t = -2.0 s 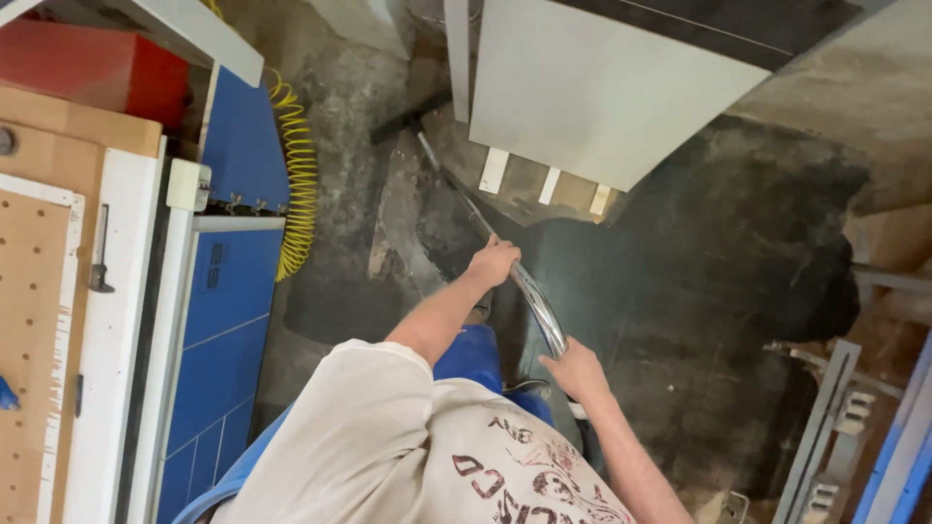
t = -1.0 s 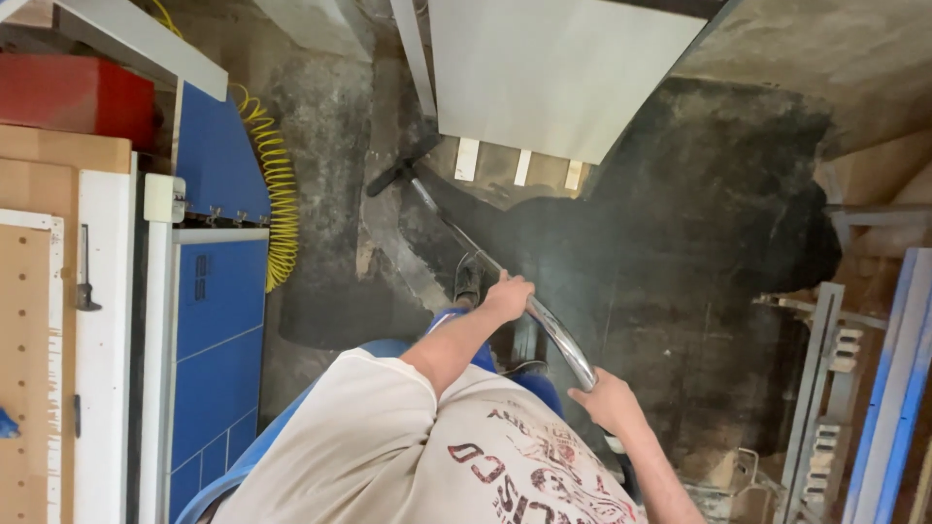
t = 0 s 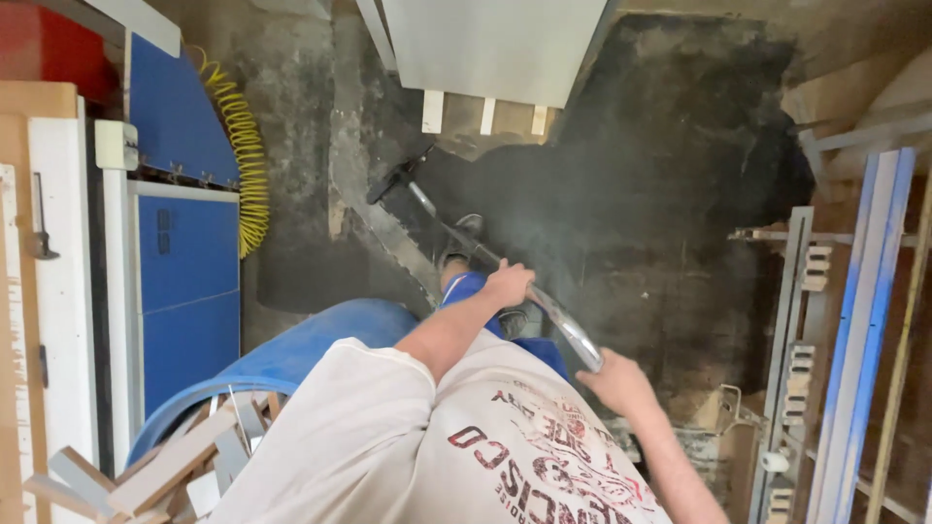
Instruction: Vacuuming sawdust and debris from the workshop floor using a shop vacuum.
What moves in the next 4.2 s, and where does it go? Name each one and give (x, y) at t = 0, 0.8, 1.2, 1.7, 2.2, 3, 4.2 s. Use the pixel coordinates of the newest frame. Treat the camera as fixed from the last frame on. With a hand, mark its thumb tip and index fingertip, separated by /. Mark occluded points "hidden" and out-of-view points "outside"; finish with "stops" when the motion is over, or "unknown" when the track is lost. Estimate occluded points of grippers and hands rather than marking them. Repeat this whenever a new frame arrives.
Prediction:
chrome vacuum wand with black hose: (498, 262) (583, 167) (592, 215) (637, 253) (668, 254) (743, 290) (740, 248)
black vacuum floor nozzle: (400, 173) (465, 110) (485, 132) (527, 186) (563, 161) (665, 167) (727, 100)
left hand: (522, 293)/(528, 286) (628, 193)/(625, 186) (617, 247)/(616, 240) (666, 274)/(663, 267) (686, 271)/(682, 268) (750, 320)/(751, 323) (716, 294)/(722, 299)
right hand: (573, 376)/(592, 370) (715, 240)/(738, 233) (701, 315)/(714, 308) (775, 348)/(792, 341) (786, 360)/(799, 356) (863, 431)/(868, 433) (803, 384)/(819, 401)

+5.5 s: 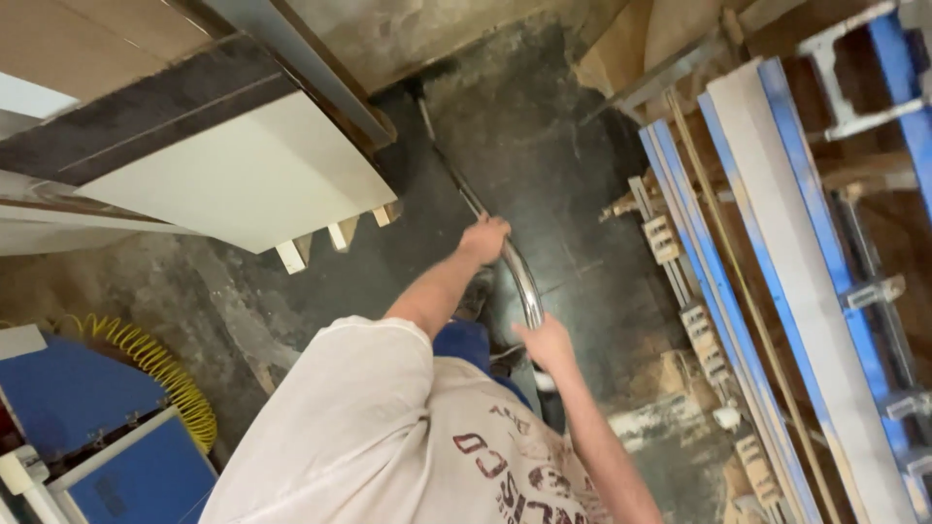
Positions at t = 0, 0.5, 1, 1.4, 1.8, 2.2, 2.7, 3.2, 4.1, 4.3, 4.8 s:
chrome vacuum wand with black hose: (492, 230) (545, 258) (621, 169) (670, 89) (638, 137) (619, 175) (614, 215) (588, 308) (601, 244) (598, 251) (573, 278)
black vacuum floor nozzle: (415, 84) (476, 128) (526, 42) outside outside (560, 10) (598, 49) (613, 148) hidden hidden (665, 154)
left hand: (500, 242)/(507, 233) (565, 288)/(566, 281) (640, 198)/(635, 192) (696, 124)/(690, 127) (655, 173)/(646, 180) (627, 211)/(632, 217) (617, 261)/(622, 262) (576, 335)/(574, 344) (577, 279)/(577, 280) (579, 291)/(572, 288) (550, 317)/(544, 314)
right hand: (516, 322)/(535, 328) (583, 379)/(603, 379) (673, 276)/(696, 276) (731, 177)/(755, 196) (664, 236)/(680, 258) (665, 277)/(701, 287) (627, 333)/(642, 348) (570, 440)/(571, 459) (543, 329)/(541, 349) (528, 336)/(526, 354) (503, 371)/(497, 388)

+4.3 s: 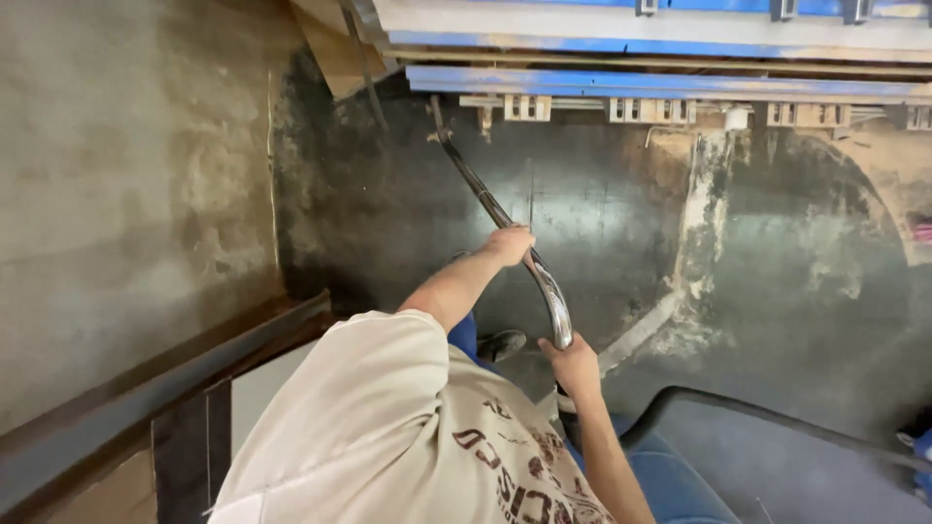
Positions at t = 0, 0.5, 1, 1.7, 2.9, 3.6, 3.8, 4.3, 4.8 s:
chrome vacuum wand with black hose: (504, 224) (518, 258) (522, 311) (547, 337) (541, 332) (557, 339) (599, 377) (610, 358) (660, 322)
black vacuum floor nozzle: hidden (445, 124) (452, 173) (466, 207) (457, 221) (475, 216) (516, 250) (560, 234) (616, 190)
left hand: (535, 252)/(531, 253) (546, 287)/(542, 286) (540, 344)/(547, 347) (554, 359)/(560, 364) (552, 353)/(558, 356) (573, 365)/(577, 369) (621, 407)/(623, 405) (614, 380)/(618, 382) (664, 354)/(663, 354)
right hand: (540, 345)/(558, 349) (559, 385)/(574, 393) (576, 454)/(588, 456) (612, 487)/(622, 488) (617, 480)/(628, 476) (624, 484)/(635, 484) outside (664, 498)/(671, 490) (726, 470)/(731, 475)

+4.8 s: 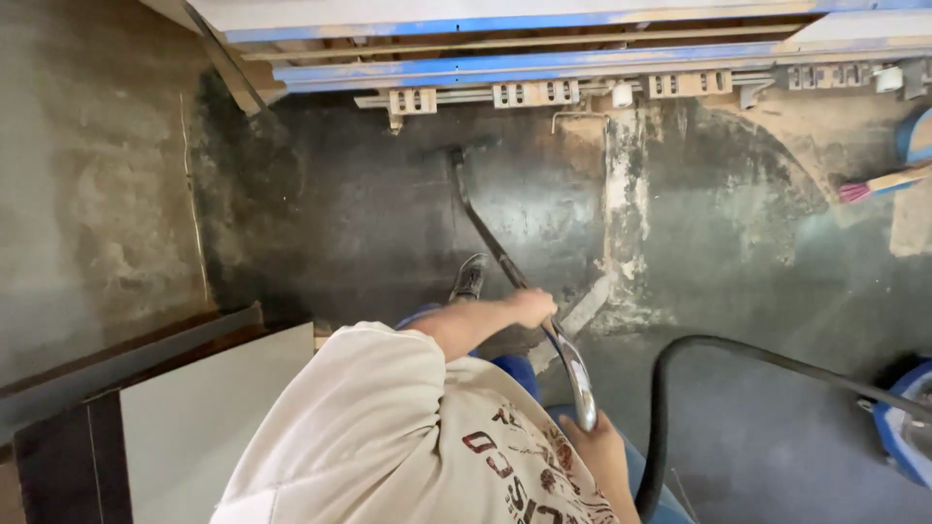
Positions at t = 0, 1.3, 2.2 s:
chrome vacuum wand with black hose: (518, 282) (530, 260) (592, 303)
black vacuum floor nozzle: (454, 154) (453, 136) (490, 220)
left hand: (539, 318)/(540, 319) (538, 284)/(544, 287) (603, 318)/(605, 306)
right hand: (563, 418)/(575, 426) (587, 390)/(607, 401) (687, 403)/(693, 391)

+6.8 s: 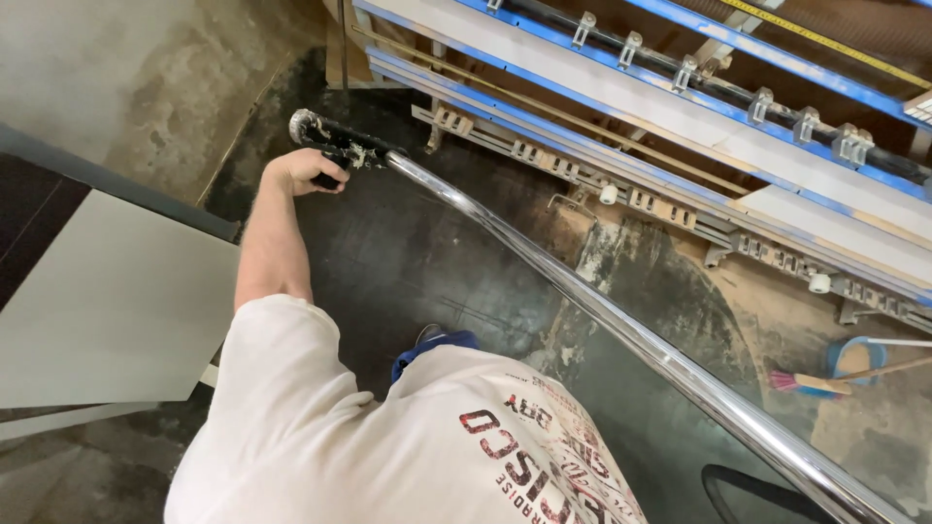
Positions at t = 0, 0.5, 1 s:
black vacuum floor nozzle: (335, 143) (344, 150) (381, 161)
left hand: (345, 179)/(342, 169) (351, 180)/(344, 164) (394, 191)/(387, 200)

